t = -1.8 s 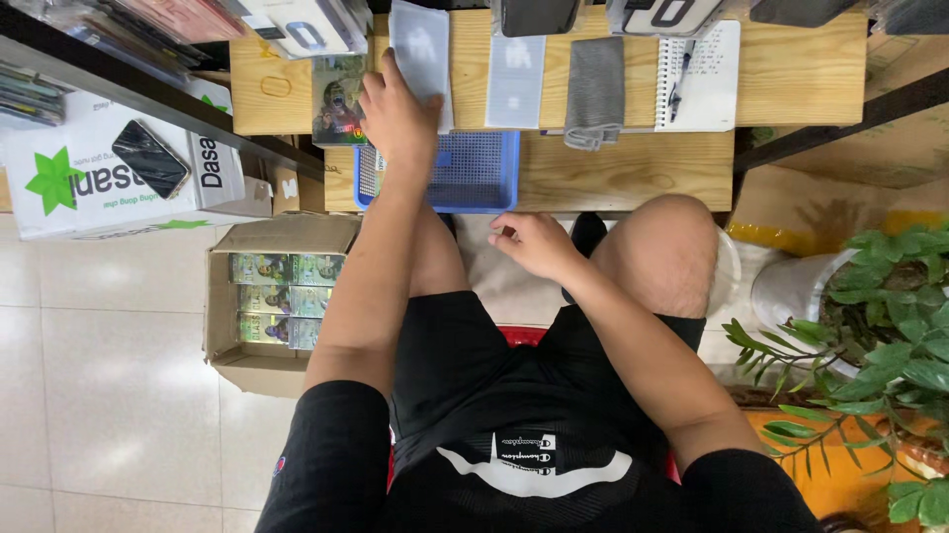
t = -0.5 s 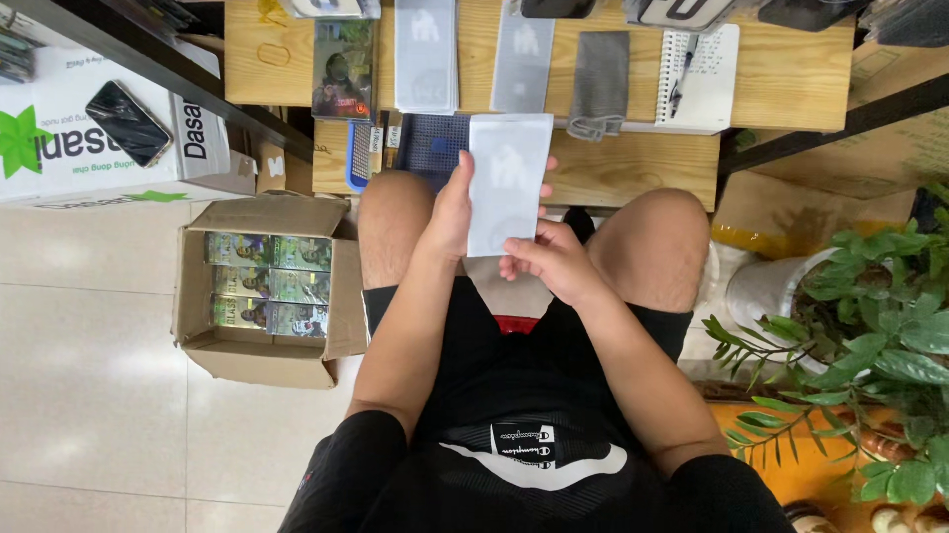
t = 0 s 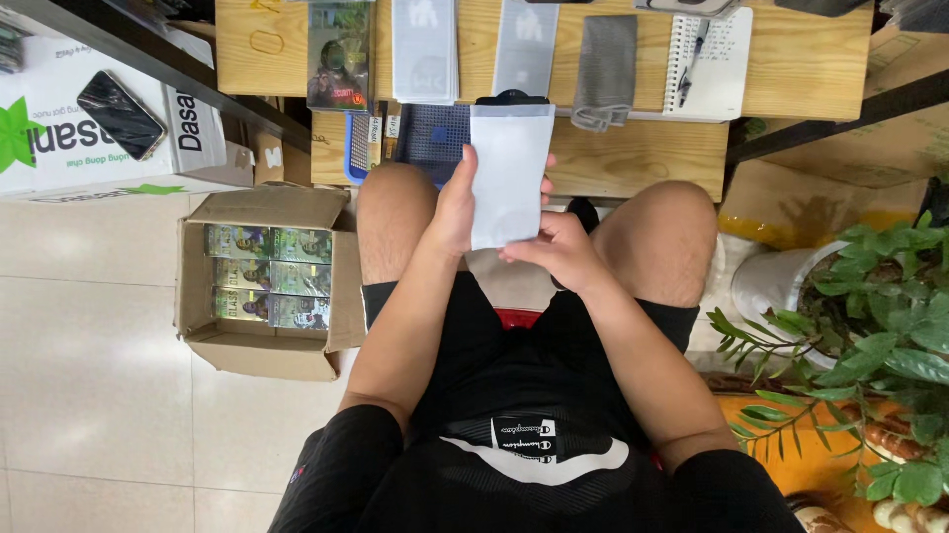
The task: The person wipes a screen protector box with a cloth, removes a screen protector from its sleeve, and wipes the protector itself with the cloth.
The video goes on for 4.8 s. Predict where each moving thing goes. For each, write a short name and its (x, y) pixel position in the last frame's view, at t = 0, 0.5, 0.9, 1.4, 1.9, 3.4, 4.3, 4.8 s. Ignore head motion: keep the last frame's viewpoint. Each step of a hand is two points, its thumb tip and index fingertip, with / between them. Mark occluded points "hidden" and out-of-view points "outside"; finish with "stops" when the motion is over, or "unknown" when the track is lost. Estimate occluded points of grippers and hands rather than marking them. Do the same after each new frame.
white translucent sleeve: (509, 176) (508, 180) (550, 237) (571, 267) (567, 267) (550, 281) (528, 316) (514, 298)
black screen protector with gorilla print: (512, 98) (511, 96) (585, 169) (614, 205) (608, 207) (621, 203) (547, 247) (530, 232)
left hand: (468, 138)/(544, 159) (469, 140)/(543, 157) (527, 194)/(581, 218) (554, 205)/(616, 257) (552, 208)/(611, 259) (542, 238)/(590, 272) (528, 204)/(580, 238) (499, 199)/(560, 203)
right hand: (505, 247)/(509, 241) (508, 241)/(509, 243) (639, 194)/(592, 144) (653, 229)/(609, 160) (644, 230)/(613, 164) (695, 159)/(635, 141) (610, 175)/(551, 174) (591, 228)/(579, 167)

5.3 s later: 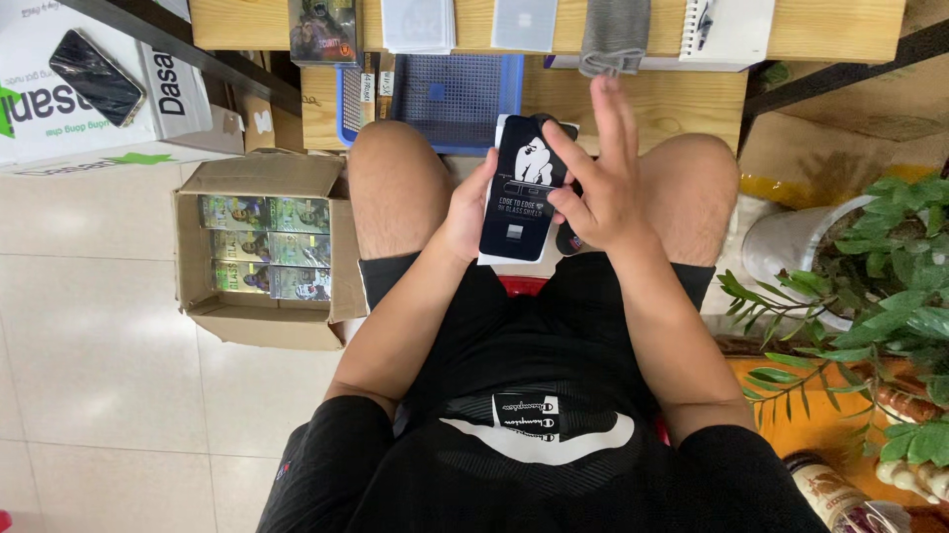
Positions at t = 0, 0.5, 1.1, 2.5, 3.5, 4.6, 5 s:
white translucent sleeve: (504, 261) (464, 236) (492, 254) (473, 245) (472, 230) (497, 258) (496, 259)
black screen protector with gorilla print: (526, 191) (479, 151) (523, 185) (499, 165) (469, 147) (524, 190) (524, 191)
left hand: (493, 151)/(553, 158) (435, 113)/(513, 129) (496, 149)/(548, 164) (463, 125)/(524, 133) (422, 116)/(497, 111) (503, 150)/(551, 149) (505, 153)/(547, 160)
right hand: (559, 192)/(546, 127) (480, 273)/(456, 223) (543, 197)/(536, 124) (490, 243)/(473, 181) (495, 235)/(487, 178) (536, 190)/(528, 115) (531, 189)/(529, 116)

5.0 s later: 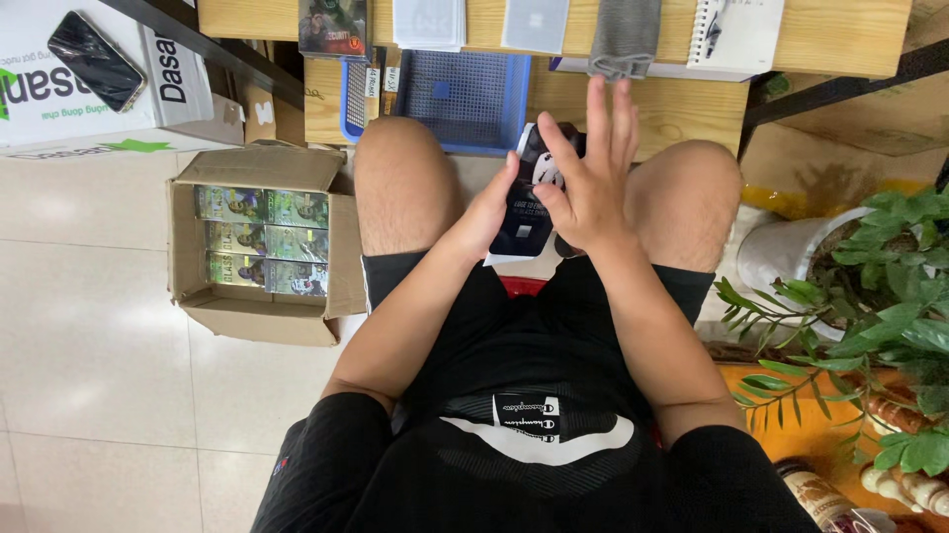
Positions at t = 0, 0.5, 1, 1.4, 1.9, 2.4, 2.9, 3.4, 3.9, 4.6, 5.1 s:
white translucent sleeve: (501, 259) (499, 255) (500, 253) (486, 236) (486, 222) (480, 205) (455, 161) (493, 164) (513, 156) (551, 185) (506, 195)
black screen protector with gorilla print: (531, 192) (522, 181) (517, 179) (489, 154) (480, 139) (459, 129) (477, 133) (522, 164) (539, 175) (576, 179) (543, 170)
left hand: (514, 153)/(554, 162) (486, 143)/(554, 159) (484, 136)/(545, 151) (458, 112)/(522, 119) (440, 101)/(514, 99) (414, 97)/(480, 79) (433, 103)/(489, 90) (509, 137)/(512, 101) (514, 155)/(538, 107) (570, 220)/(569, 126) (515, 175)/(565, 139)
right hand: (541, 190)/(541, 117) (566, 180)/(578, 109) (560, 200)/(558, 129) (528, 242)/(515, 169) (529, 245)/(508, 182) (522, 243)/(501, 189) (497, 266)/(474, 212) (523, 250)/(498, 193) (548, 236)/(516, 178) (621, 181)/(592, 121) (634, 125)/(634, 72)

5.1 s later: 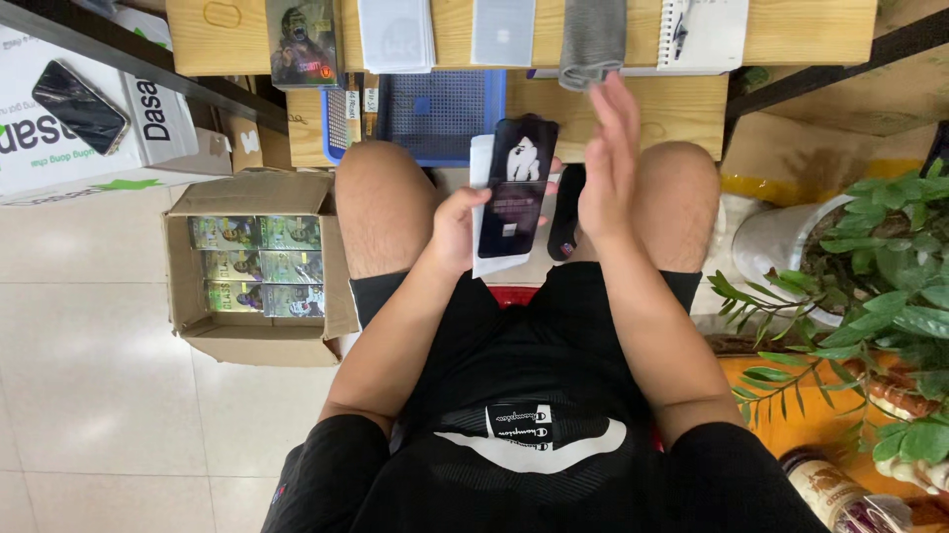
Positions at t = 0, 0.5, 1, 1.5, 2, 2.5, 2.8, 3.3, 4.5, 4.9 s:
white translucent sleeve: (482, 215) (473, 262) (477, 144) (480, 178) (481, 180) stops
black screen protector with gorilla print: (516, 188) (486, 189) (508, 150) (599, 119) (591, 120) (589, 110) (589, 106) (585, 110) (577, 112) (575, 113)
left hand: (487, 196)/(536, 156) (445, 162)/(511, 142) (515, 159)/(463, 99) (456, 143)/(498, 126) (455, 146)/(499, 131) (454, 145)/(499, 130) (454, 146)/(497, 131) (458, 147)/(501, 133) stops
right hand: (598, 140)/(595, 88) (607, 37)/(627, 14) (515, 115)/(500, 81) (684, 62)/(586, 37) (666, 72)/(576, 46) (662, 50)/(575, 38) (660, 45)/(570, 44) (659, 56)/(568, 38) (645, 51)/(558, 46) (641, 52)/(558, 41)

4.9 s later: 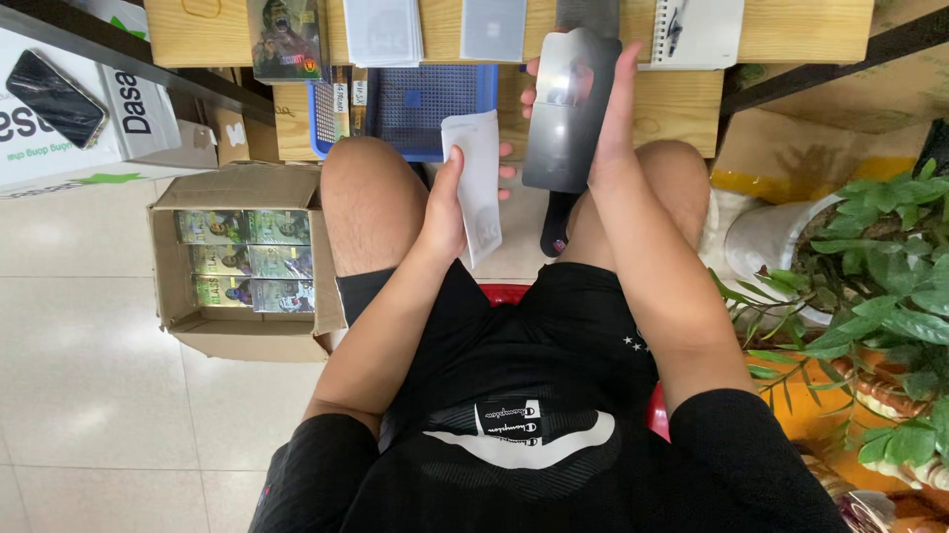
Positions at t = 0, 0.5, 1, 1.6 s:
white translucent sleeve: (476, 187) (471, 177) (469, 121) (481, 114)
black screen protector with gorilla print: (571, 113) (557, 134) (533, 117) (496, 156)
left hand: (455, 150)/(496, 137) (457, 153)/(477, 129) (445, 109)/(480, 64) (486, 133)/(512, 121)
right hand: (639, 50)/(554, 37) (623, 83)/(535, 66) (582, 47)/(535, 9) (490, 98)/(513, 55)

